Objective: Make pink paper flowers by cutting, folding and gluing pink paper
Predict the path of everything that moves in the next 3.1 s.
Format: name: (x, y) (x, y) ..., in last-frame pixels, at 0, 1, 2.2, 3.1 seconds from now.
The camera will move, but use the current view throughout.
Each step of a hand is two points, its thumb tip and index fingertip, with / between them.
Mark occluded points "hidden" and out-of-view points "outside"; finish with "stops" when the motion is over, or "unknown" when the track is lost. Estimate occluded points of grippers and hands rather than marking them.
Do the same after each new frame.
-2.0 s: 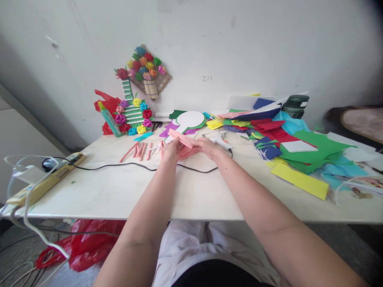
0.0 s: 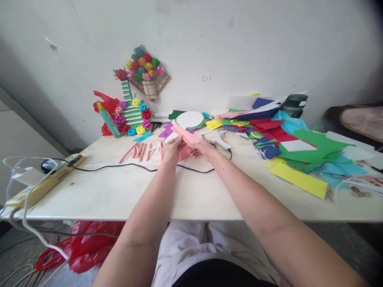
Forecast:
white hot glue gun: (218, 140) (218, 140) (217, 138) (214, 132)
right hand: (187, 144)/(189, 148) (187, 145)/(189, 148) (217, 144)/(224, 138) (207, 136)/(209, 139)

